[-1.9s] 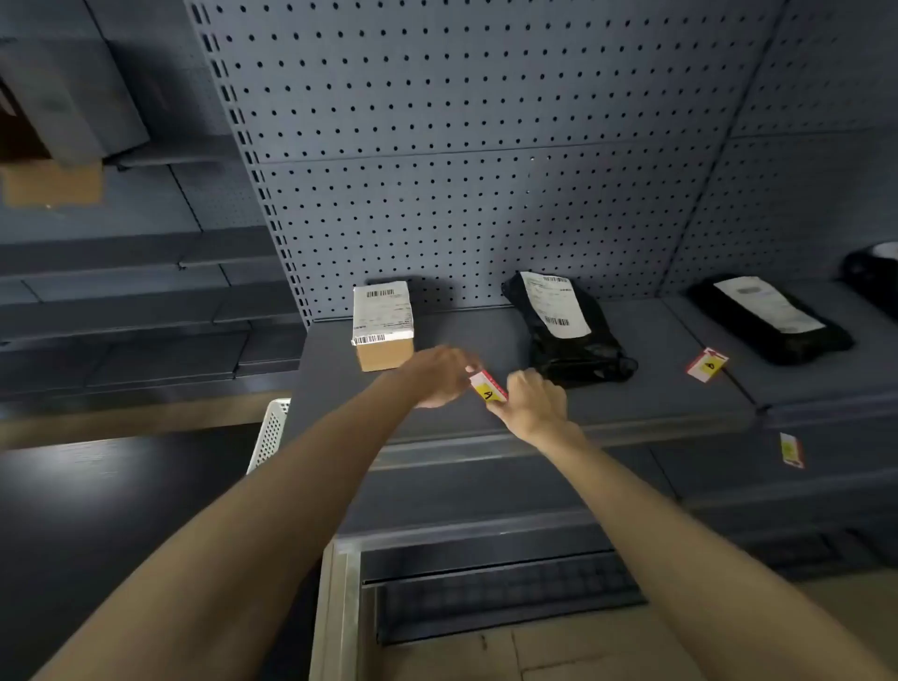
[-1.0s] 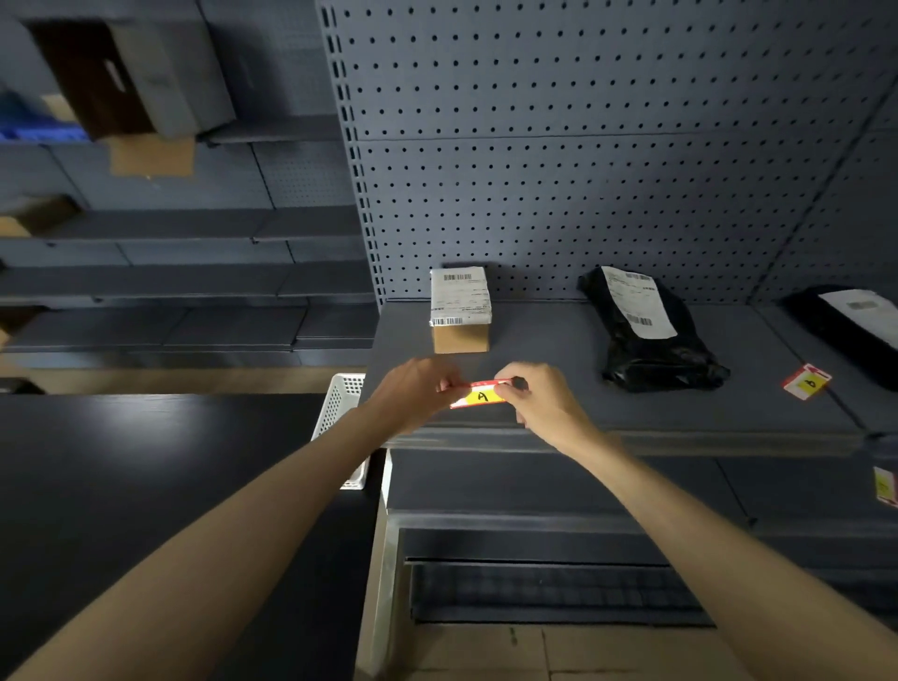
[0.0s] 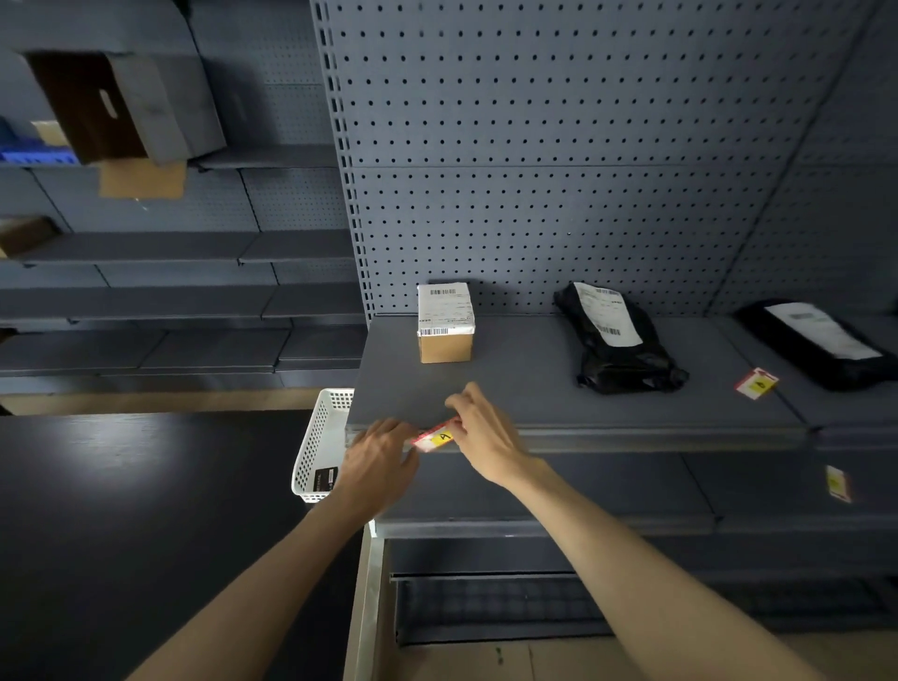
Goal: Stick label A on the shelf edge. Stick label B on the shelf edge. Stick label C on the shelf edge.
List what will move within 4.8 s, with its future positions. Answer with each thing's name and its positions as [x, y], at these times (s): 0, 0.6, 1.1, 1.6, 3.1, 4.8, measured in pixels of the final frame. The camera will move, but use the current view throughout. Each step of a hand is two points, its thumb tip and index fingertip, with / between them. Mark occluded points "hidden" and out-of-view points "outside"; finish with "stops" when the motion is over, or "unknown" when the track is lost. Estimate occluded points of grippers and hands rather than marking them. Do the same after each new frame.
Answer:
red and yellow label B: [756, 383] [756, 383] [756, 384] [747, 378] [646, 433] hidden
left hand: [415, 446]/[420, 435] [626, 382]/[613, 384] [779, 385]/[745, 378] [758, 384]/[753, 379] [642, 451]/[641, 434] [832, 487]/[811, 484]
right hand: [453, 419]/[451, 408] [675, 389]/[683, 395] [798, 387]/[798, 388] [805, 388]/[804, 382] [681, 413]/[672, 412] [849, 486]/[858, 486]

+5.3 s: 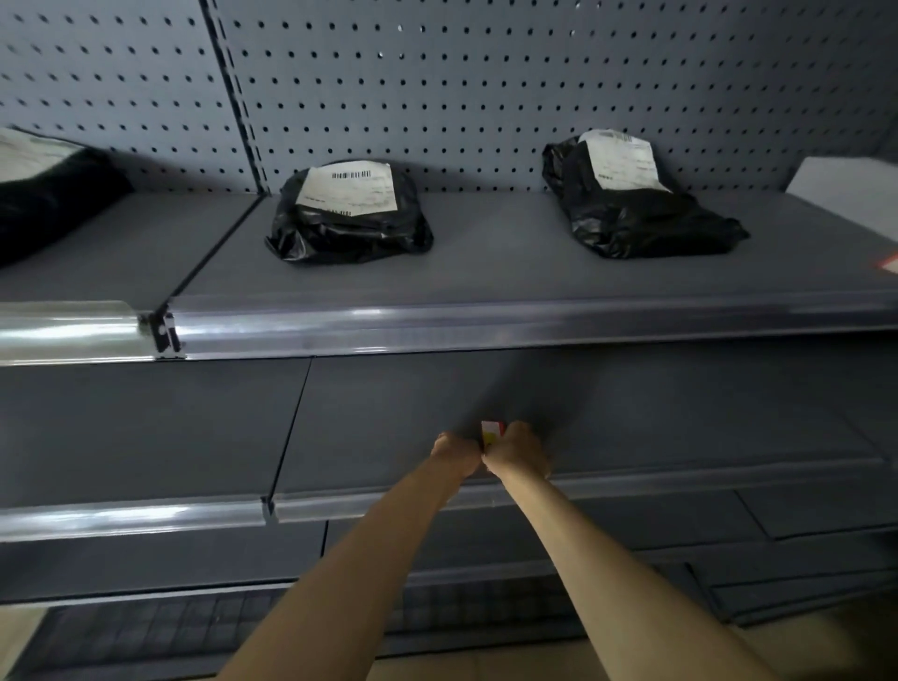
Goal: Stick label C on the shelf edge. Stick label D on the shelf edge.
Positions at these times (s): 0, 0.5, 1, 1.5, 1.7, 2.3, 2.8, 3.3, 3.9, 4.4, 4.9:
red and yellow label C: [491, 434] [486, 447] [391, 360] [334, 257] [319, 256] [314, 262] [324, 272] [325, 277] [363, 294] stops
right hand: [489, 445]/[500, 441] [494, 447]/[492, 454] [430, 354]/[420, 350] [382, 244]/[367, 245] [365, 240]/[351, 244] [356, 248]/[342, 249] [365, 258]/[353, 258] [366, 259]/[352, 261] [450, 236]/[463, 242] [855, 213]/[859, 230] outside

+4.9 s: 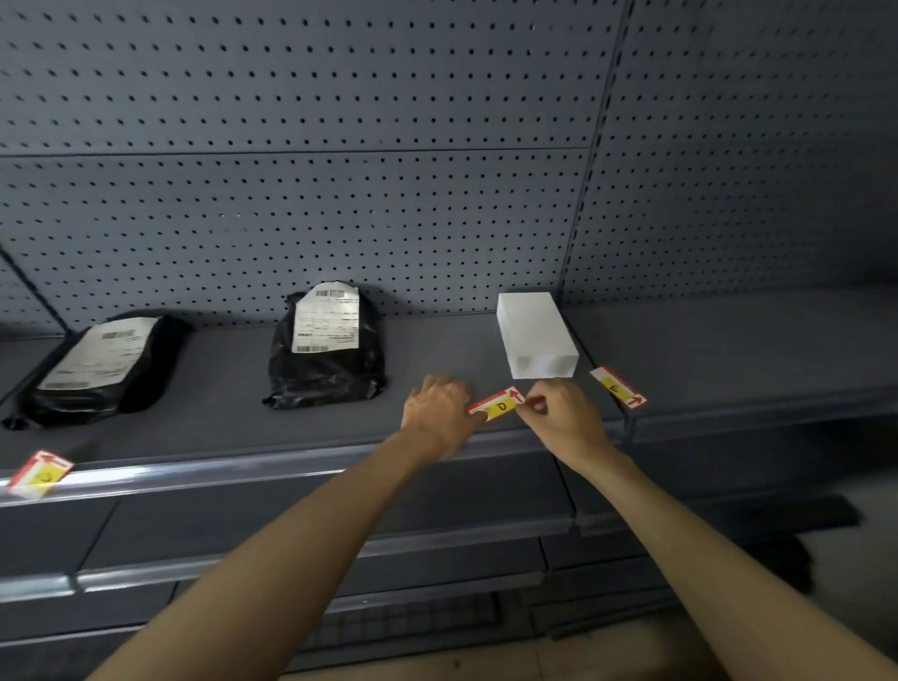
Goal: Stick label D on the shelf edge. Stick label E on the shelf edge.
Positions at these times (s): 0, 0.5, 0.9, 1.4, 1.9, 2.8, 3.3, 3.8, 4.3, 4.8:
red and yellow label D: [497, 404] [486, 404] [391, 408] [326, 437] [316, 443] [319, 451] stops
red and yellow label E: [617, 388] [617, 388] [617, 388] [617, 388] [617, 388] [617, 388] [615, 387] [613, 382] [583, 404] [574, 413]
left hand: [487, 411]/[466, 401] [473, 410]/[473, 401] [371, 415]/[371, 409] [257, 486]/[272, 455] [260, 485]/[269, 462] [455, 409]/[448, 399] [615, 382]/[618, 371] [610, 365]/[608, 367] [543, 421]/[543, 419] [548, 445]/[542, 435]
right hand: [518, 406]/[528, 412] [507, 400]/[516, 393] [402, 396]/[396, 400] [337, 425]/[333, 429] [328, 427]/[324, 435] [523, 405]/[541, 400] [622, 396]/[647, 389] [641, 383]/[637, 376] [616, 395]/[609, 393] [606, 401]/[599, 401]

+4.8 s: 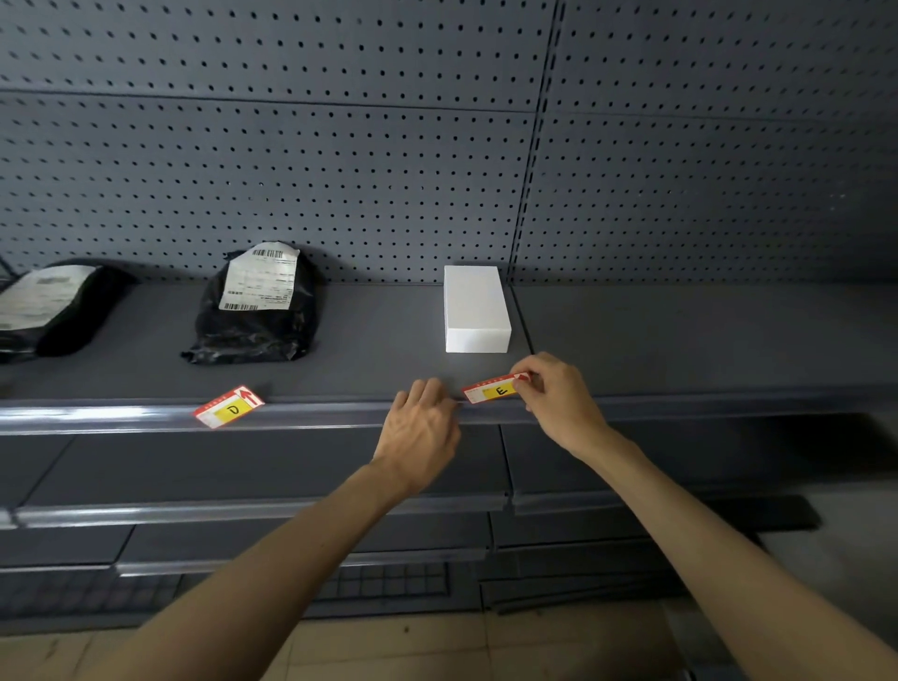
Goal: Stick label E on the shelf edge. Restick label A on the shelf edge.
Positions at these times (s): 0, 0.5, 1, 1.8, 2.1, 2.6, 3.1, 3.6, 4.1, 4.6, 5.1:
left hand: [455, 417]/[455, 407] [454, 433]/[454, 409] [454, 427]/[453, 416] [153, 388]/[144, 387] outside outside outside outside outside outside outside
right hand: [517, 377]/[512, 377] [512, 379]/[508, 379] [503, 387]/[498, 389] [197, 383]/[244, 376] outside outside outside outside outside outside outside

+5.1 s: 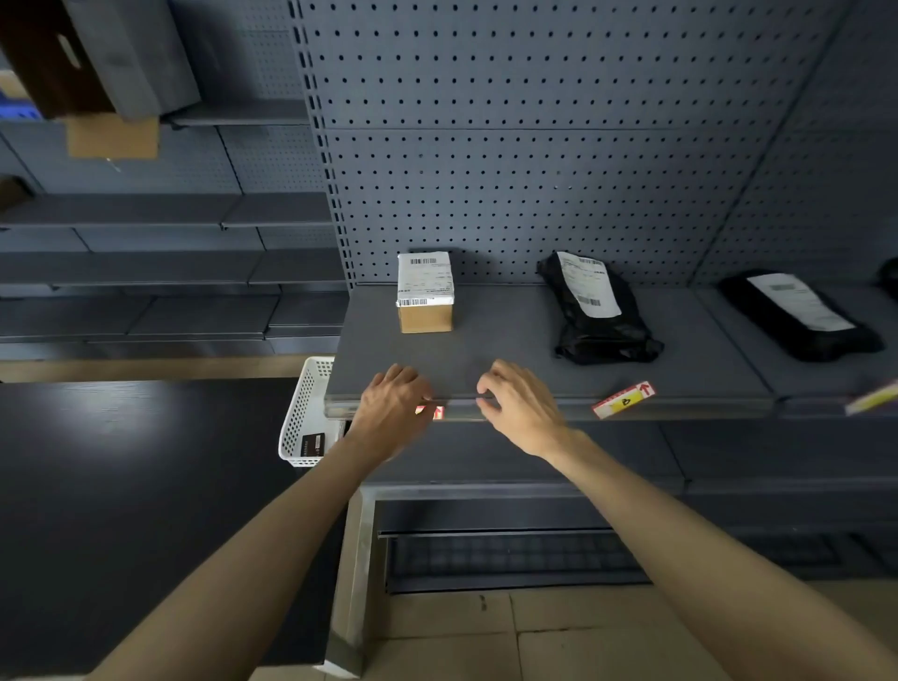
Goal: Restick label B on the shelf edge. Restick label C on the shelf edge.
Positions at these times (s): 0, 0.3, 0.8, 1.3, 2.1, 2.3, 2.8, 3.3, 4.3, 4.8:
red and yellow label B: [623, 400] [623, 402] [622, 404] [631, 404] [642, 409] [642, 409] [642, 409] [642, 409] [642, 409] hidden
left hand: [430, 404]/[426, 401] [540, 400]/[534, 397] [599, 409]/[596, 409] [605, 398]/[604, 401] [658, 392]/[654, 393] [736, 388]/[727, 391] [867, 402]/[849, 396] [864, 401]/[870, 404] outside outside
right hand: [482, 398]/[485, 394] [601, 392]/[603, 389] [652, 392]/[652, 393] [670, 392]/[664, 393] [715, 391]/[715, 392] [802, 388]/[803, 389] outside outside outside outside

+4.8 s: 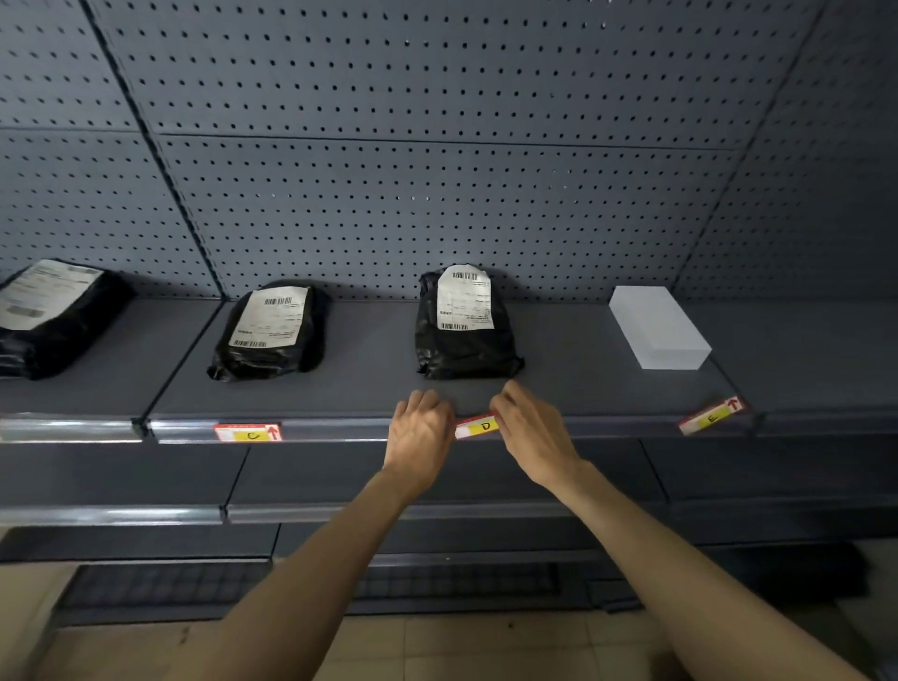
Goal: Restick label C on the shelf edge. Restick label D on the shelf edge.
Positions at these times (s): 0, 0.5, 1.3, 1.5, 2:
red and yellow label E: [711, 414] [711, 414] [686, 421] [683, 420] [677, 426]
left hand: [447, 418]/[445, 423] [450, 418]/[449, 417] [679, 418]/[658, 414] [693, 419]/[682, 410] [681, 418]/[678, 415]
right hand: [500, 420]/[498, 412] [502, 426]/[502, 423] [725, 409]/[727, 396] [742, 408]/[738, 396] [744, 424]/[739, 416]

